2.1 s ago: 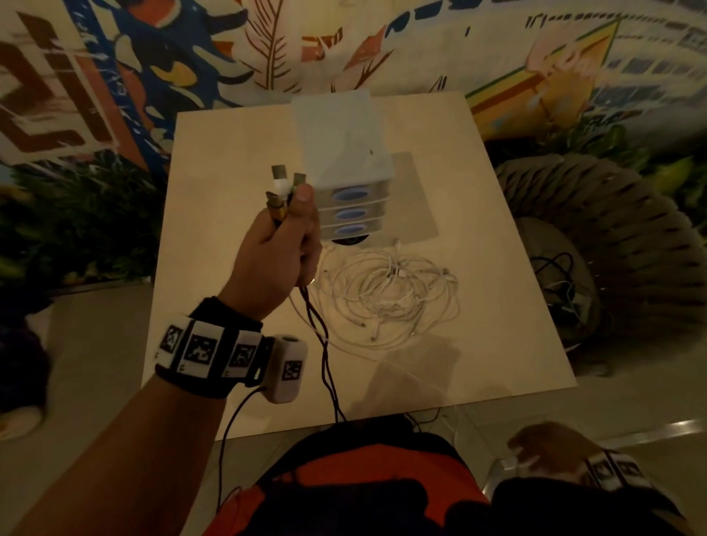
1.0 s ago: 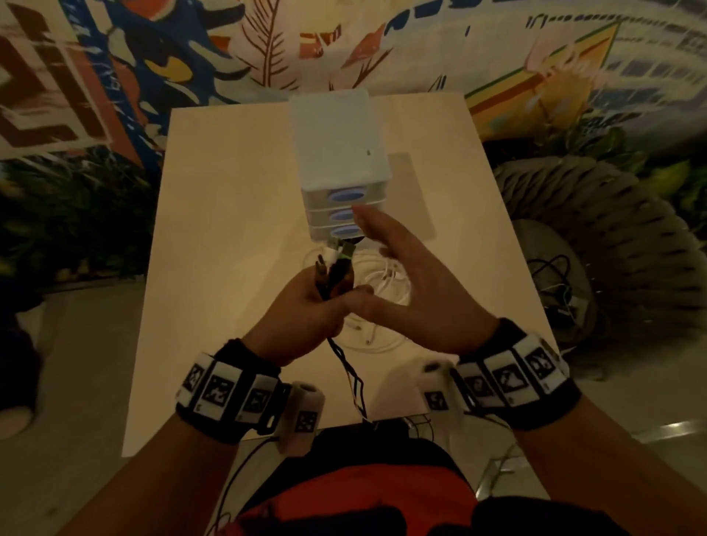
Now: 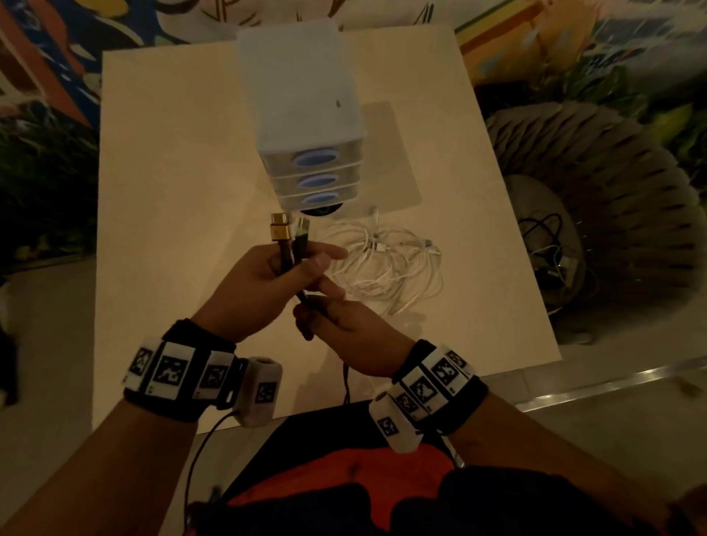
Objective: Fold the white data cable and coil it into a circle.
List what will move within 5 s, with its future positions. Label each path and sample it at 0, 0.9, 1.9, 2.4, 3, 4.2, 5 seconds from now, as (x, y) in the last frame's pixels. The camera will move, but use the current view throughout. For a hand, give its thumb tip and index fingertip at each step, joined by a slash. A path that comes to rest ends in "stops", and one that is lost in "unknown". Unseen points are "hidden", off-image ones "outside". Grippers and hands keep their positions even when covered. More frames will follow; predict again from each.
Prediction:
bundle of black and white cables: (303, 296) (243, 331) (276, 326) (326, 307) (318, 297) (256, 250) (291, 255)
white data cable: (384, 263) (333, 278) (346, 248) (404, 233) (432, 112) (373, 208) (278, 313)
left hand: (323, 255)/(341, 254) (227, 260)/(248, 269) (278, 247)/(301, 251) (357, 229)/(359, 202) (352, 210)/(359, 226) (196, 125)/(230, 141) (256, 136)/(277, 182)
right hand: (302, 306)/(307, 334) (295, 261)/(296, 260) (352, 209)/(350, 216) (426, 182)/(413, 187) (576, 8)/(602, 15) (467, 240)/(470, 269) (445, 415)/(440, 384)

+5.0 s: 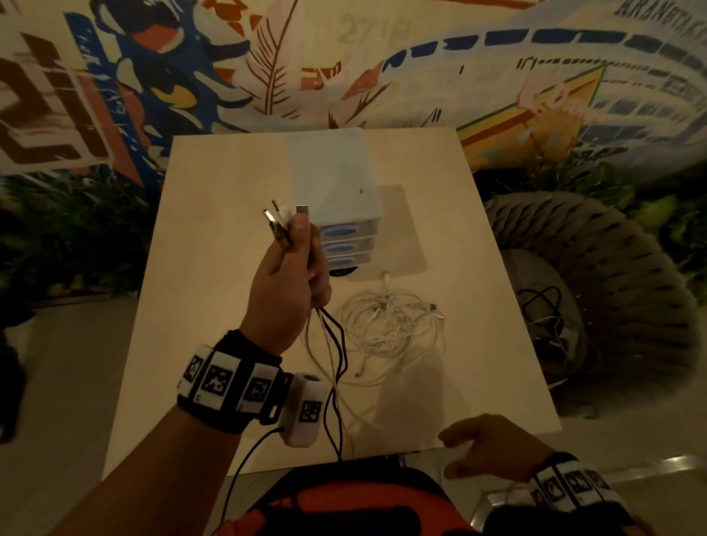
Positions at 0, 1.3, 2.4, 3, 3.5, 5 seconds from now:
bundle of black and white cables: (320, 311) (305, 342) (300, 398) (299, 392) (299, 387) (333, 370)
white data cable: (314, 354) (338, 374) hidden hidden hidden hidden
left hand: (304, 222)/(316, 255) (272, 254)/(295, 287) (301, 313)/(307, 342) (308, 315)/(317, 342) (311, 316)/(320, 341) (362, 301)/(362, 306)
right hand: (444, 474)/(440, 443) (400, 430)/(424, 455) (350, 363)/(371, 372) (377, 355)/(375, 360) (411, 307)/(407, 309) (412, 311)/(400, 288)

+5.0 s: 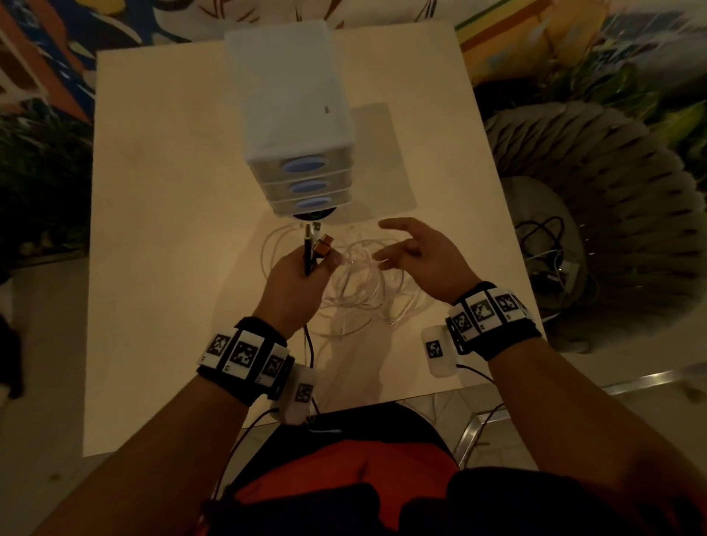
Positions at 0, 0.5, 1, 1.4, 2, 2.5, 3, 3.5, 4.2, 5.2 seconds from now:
bundle of black and white cables: (306, 329) (293, 317) (297, 318) (302, 343) (300, 353) (291, 349) (291, 342) (279, 336) (275, 322) (277, 328)
long white USB cable: (362, 274) (356, 272) (357, 263) (367, 262) (360, 285) (361, 283) (344, 286) (343, 272) (327, 269) (360, 201)
left hand: (336, 250)/(337, 256) (313, 238)/(318, 246) (314, 232)/(327, 237) (341, 279)/(341, 271) (342, 287)/(332, 295) (329, 284)/(326, 280) (307, 264)/(309, 267) (315, 270)/(320, 269) (298, 249)/(306, 244) (315, 257)/(312, 249)
right hand: (396, 257)/(381, 231) (393, 260)/(377, 251) (383, 252)/(377, 263) (390, 233)/(382, 244) (372, 244)/(371, 272) (391, 238)/(390, 238) (364, 251)/(380, 258) (365, 249)/(370, 255) (324, 295)/(331, 275) (354, 202)/(356, 205)

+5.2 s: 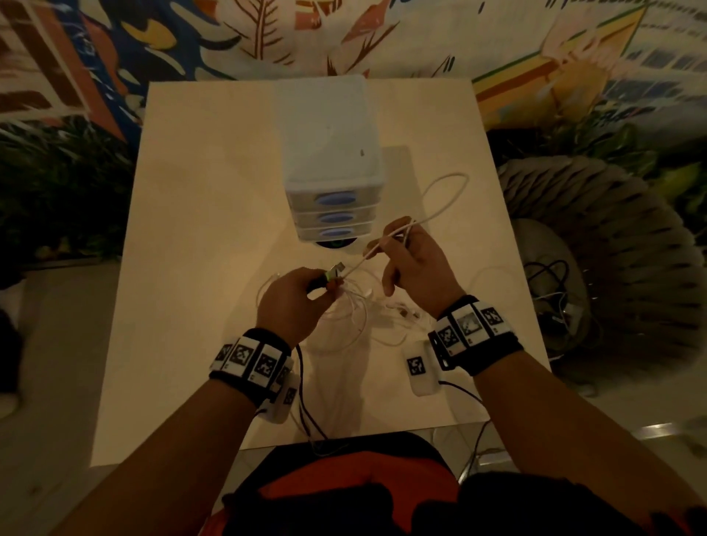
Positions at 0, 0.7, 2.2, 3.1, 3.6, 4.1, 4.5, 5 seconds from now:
bundle of black and white cables: (298, 349) (293, 332) (304, 333) (301, 337) (296, 342) (299, 343) (288, 340) (300, 352)
long white USB cable: (392, 238) (360, 275) (383, 242) (367, 256) (402, 211) (393, 248) (397, 235) (366, 287)
left hand: (340, 285)/(336, 276) (316, 259)/(322, 255) (343, 276)/(342, 266) (349, 283)/(347, 271) (335, 286)/(332, 280) (340, 289)/(335, 279) (309, 266)/(312, 262) (332, 273)/(337, 265)
right hand: (384, 237)/(386, 240) (365, 271)/(371, 276) (349, 244)/(353, 227) (341, 261)/(340, 260) (365, 215)/(360, 220) (366, 252)/(363, 246) (378, 239)/(376, 242) (380, 267)/(377, 289)

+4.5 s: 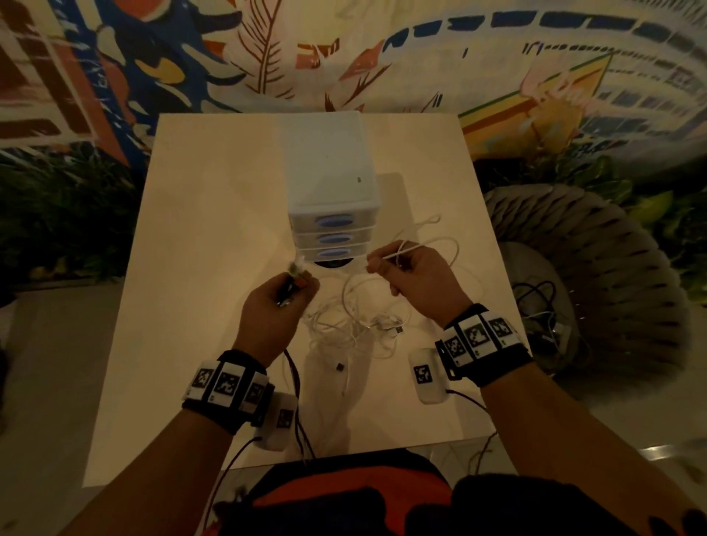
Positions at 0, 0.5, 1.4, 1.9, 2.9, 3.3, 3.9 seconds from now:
bundle of black and white cables: (288, 354) (300, 365) (310, 373) (316, 359) (290, 335) (299, 328) (308, 329)
long white USB cable: (392, 254) (364, 303) (385, 301) (375, 315) (411, 400) (357, 400) (301, 371)
left hand: (310, 283)/(312, 279) (332, 289)/(336, 282) (361, 301)/(361, 293) (337, 278)/(344, 307) (248, 223)/(278, 257) (256, 219)/(293, 249) (286, 225)/(318, 255)
right hand: (375, 258)/(372, 260) (376, 284)/(374, 305) (392, 300)/(391, 290) (378, 289)/(388, 301) (522, 375)/(536, 409) (486, 469)/(507, 497) (435, 392)/(431, 380)

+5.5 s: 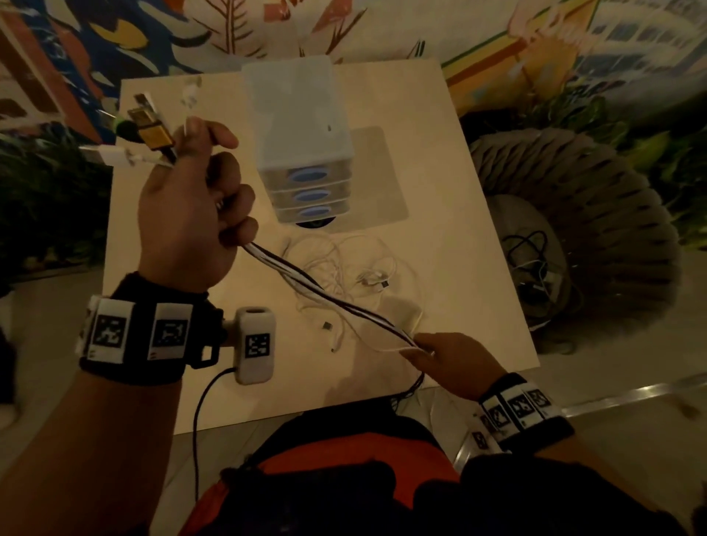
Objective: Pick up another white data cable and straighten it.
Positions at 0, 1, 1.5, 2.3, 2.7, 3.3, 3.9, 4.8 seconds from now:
bundle of black and white cables: (282, 265) (270, 274) (269, 280) (256, 287) (268, 314) (271, 319) (307, 294) (225, 244)
long white USB cable: (320, 294) (317, 303) (300, 299) (292, 323) hidden hidden hidden hidden
thin white data cable: (365, 276) (365, 276) (365, 276) (365, 276) (365, 281) (362, 264) (350, 239) (292, 188)
right hand: (404, 348)/(418, 361) (434, 340)/(445, 367) (451, 393)/(455, 413) (431, 369)/(444, 380) (380, 287)/(382, 282) (383, 254)/(390, 248) (347, 202)/(342, 157) (301, 200)/(301, 203)

